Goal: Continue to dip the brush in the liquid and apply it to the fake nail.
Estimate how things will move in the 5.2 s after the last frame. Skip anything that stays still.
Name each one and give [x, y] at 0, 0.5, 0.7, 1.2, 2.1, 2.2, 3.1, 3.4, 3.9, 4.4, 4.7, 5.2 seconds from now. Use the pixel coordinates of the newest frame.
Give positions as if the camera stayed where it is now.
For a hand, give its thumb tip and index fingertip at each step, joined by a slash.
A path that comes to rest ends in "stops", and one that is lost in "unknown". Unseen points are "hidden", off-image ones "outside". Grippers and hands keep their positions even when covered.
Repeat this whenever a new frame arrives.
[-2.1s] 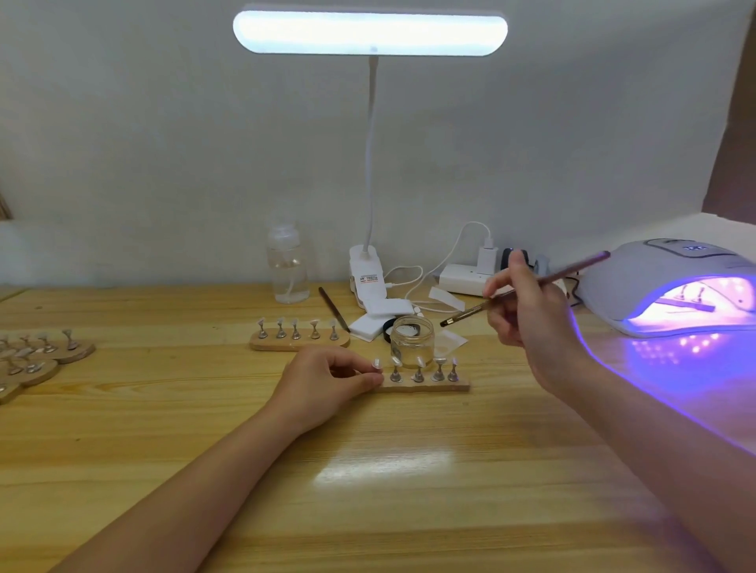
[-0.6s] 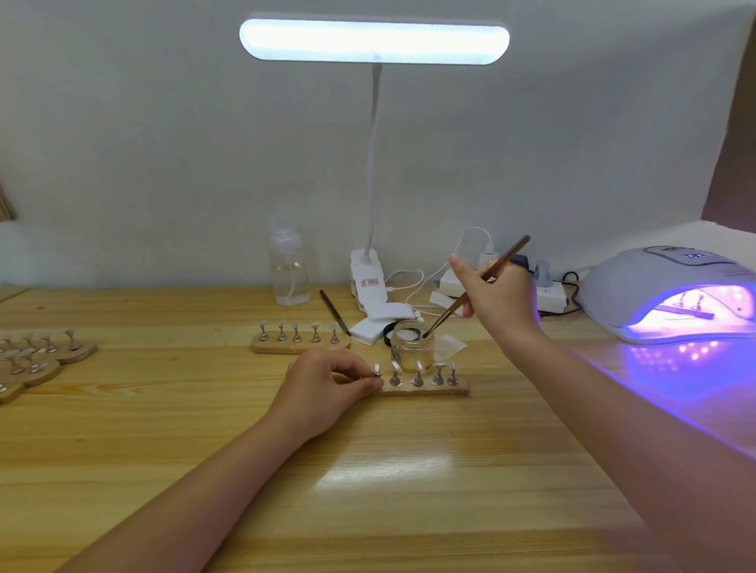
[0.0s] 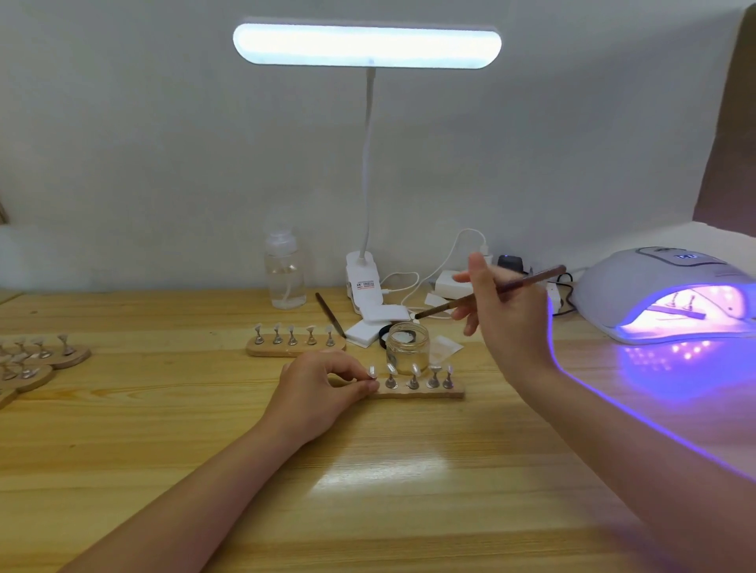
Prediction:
brown-handled nail brush: [490, 293] [491, 392] [481, 399] [458, 406] [458, 404] [464, 407] [474, 405] [472, 402] [471, 405] [468, 404] [460, 401] [458, 401]
left hand: [380, 382]/[378, 382] [380, 386]/[381, 385] [379, 388]/[382, 383] [374, 384]/[390, 374] [373, 384]/[389, 372] [373, 384]/[386, 372] stops
right hand: [473, 250]/[451, 274] [432, 349]/[430, 373] [441, 353]/[414, 370] [405, 371]/[395, 383] [413, 365]/[395, 382] [414, 366]/[395, 392] [424, 361]/[400, 388] [423, 362]/[396, 378] [429, 359]/[396, 385] [427, 358]/[396, 383] [424, 358]/[393, 376] [420, 361]/[391, 380]

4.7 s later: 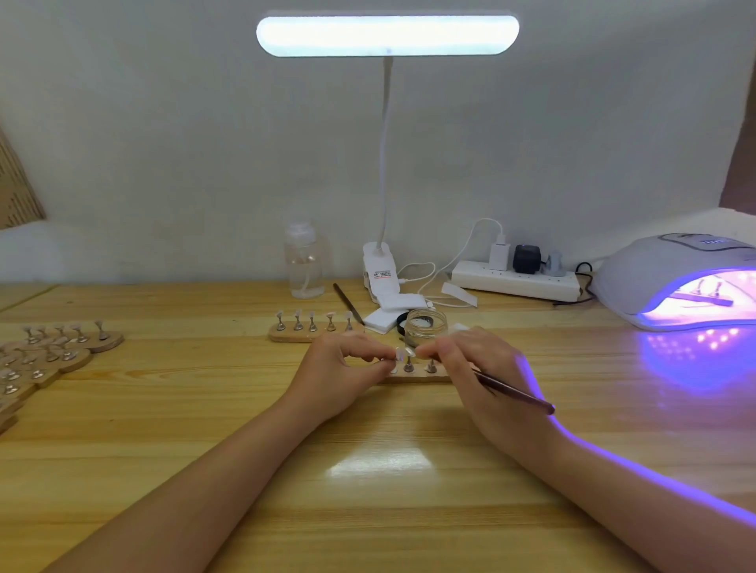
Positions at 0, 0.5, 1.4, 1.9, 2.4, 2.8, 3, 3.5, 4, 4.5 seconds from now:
right hand: [444, 336]/[413, 355] [440, 338]/[411, 360] [449, 333]/[419, 366] [444, 338]/[417, 370] [457, 329]/[424, 354] [434, 347]/[408, 372] [436, 342]/[409, 361] [433, 347]/[407, 364] [433, 346]/[410, 367] [438, 344]/[411, 367]

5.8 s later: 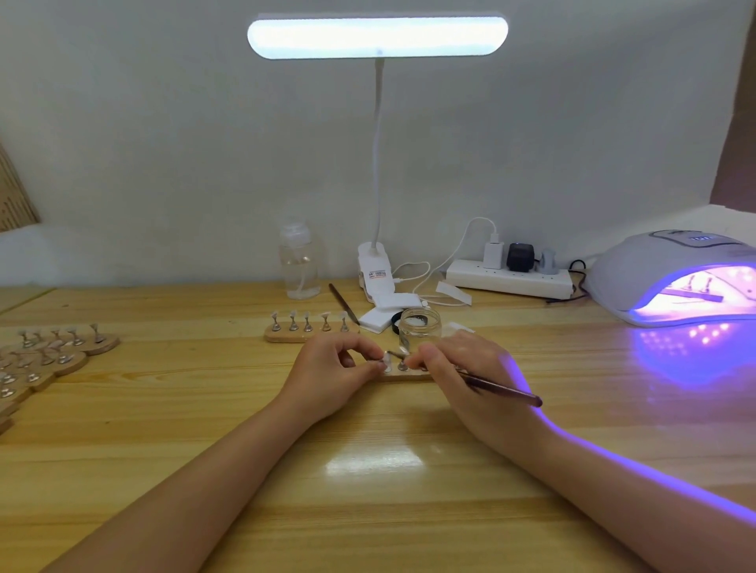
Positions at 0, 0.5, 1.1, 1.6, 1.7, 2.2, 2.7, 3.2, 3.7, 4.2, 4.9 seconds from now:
left hand: [388, 363]/[389, 358] [388, 364]/[388, 362] [390, 365]/[387, 362] [389, 364]/[388, 360] [389, 362]/[389, 358] [388, 363]/[387, 360] [390, 362]/[388, 359] [389, 361]/[394, 353] [385, 360]/[395, 350] stops

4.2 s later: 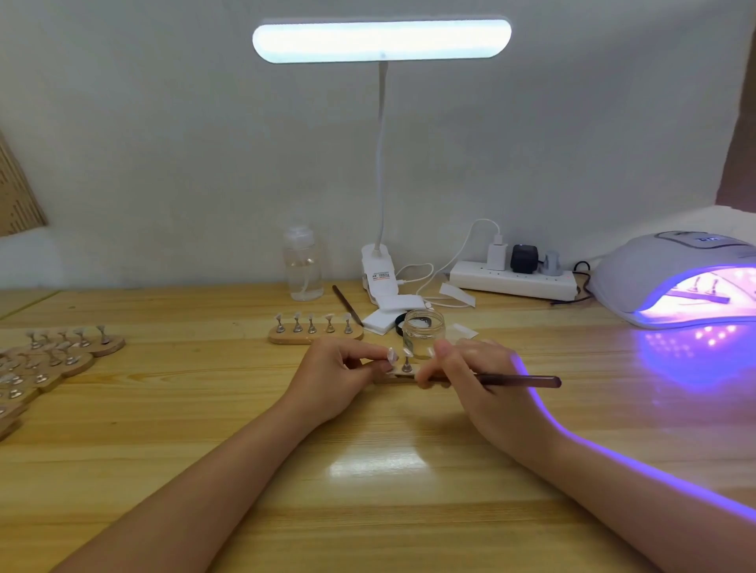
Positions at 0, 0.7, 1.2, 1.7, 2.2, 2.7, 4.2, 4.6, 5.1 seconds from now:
left hand: [392, 363]/[403, 348] [393, 362]/[404, 350] [392, 364]/[402, 354] [391, 365]/[400, 354] [396, 361]/[403, 348] [393, 362]/[392, 360] stops
right hand: [438, 338]/[410, 371] [426, 342]/[405, 364] [427, 347]/[403, 367] [434, 339]/[406, 361] [439, 337]/[412, 369] [445, 332]/[416, 353] [427, 345]/[403, 364] stops

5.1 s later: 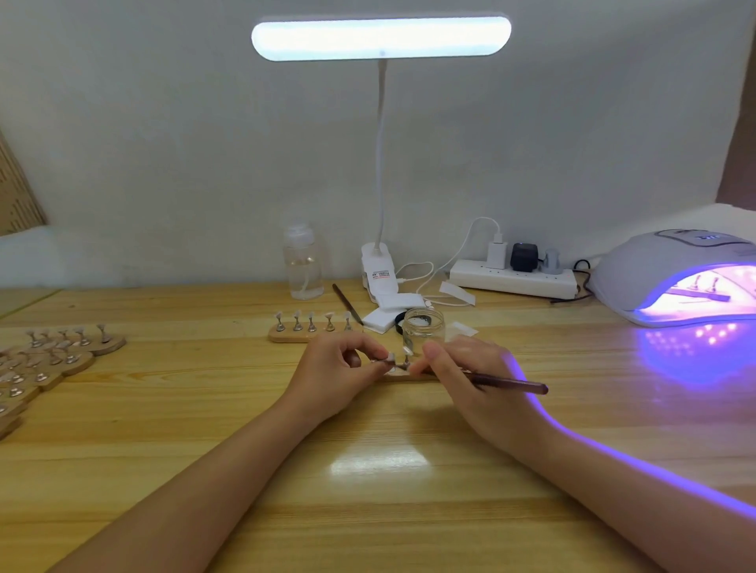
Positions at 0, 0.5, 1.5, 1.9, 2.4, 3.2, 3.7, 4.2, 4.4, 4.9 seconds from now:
brown-handled nail brush: [468, 377] [469, 375] [473, 376] [477, 379] [473, 376] [493, 364] [491, 362] [509, 351] [518, 347] [497, 264]
left hand: [393, 361]/[393, 357] [394, 361]/[395, 359] [393, 358]/[396, 351] [395, 357]/[398, 353] [391, 357]/[397, 352] [390, 354]/[394, 346] [403, 365]/[395, 358] [418, 367]/[409, 349] [428, 363]/[420, 358] [421, 362]/[417, 357]
right hand: [428, 342]/[403, 366] [423, 339]/[407, 367] [425, 341]/[405, 363] [437, 339]/[410, 368] [425, 335]/[406, 365] [451, 315]/[425, 352] [455, 319]/[423, 352] [452, 321]/[437, 337] [461, 311]/[452, 322] [443, 252]/[471, 275]

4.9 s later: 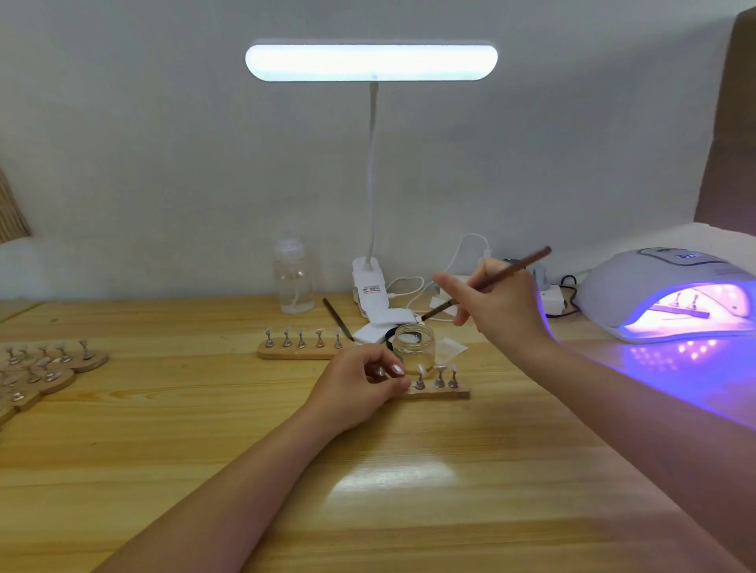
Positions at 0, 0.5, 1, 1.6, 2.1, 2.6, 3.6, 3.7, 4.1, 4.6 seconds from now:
brown-handled nail brush: [486, 284] [439, 291] [478, 286] [501, 367] [481, 390] [478, 395] [489, 391] [476, 387] stops
fake nail on small metal stand: [398, 372] [400, 377] [391, 354] [397, 353] stops
left hand: [411, 380]/[407, 375] [411, 381]/[408, 378] [404, 360]/[402, 359] [400, 358]/[409, 351] stops
right hand: [432, 271]/[461, 293] [394, 298]/[434, 312] [437, 275]/[466, 304] [450, 325]/[435, 334] [425, 354]/[411, 351] [427, 354]/[408, 355] [439, 343]/[416, 364] [432, 346]/[410, 357] [437, 345]/[411, 368] [439, 344]/[410, 366]

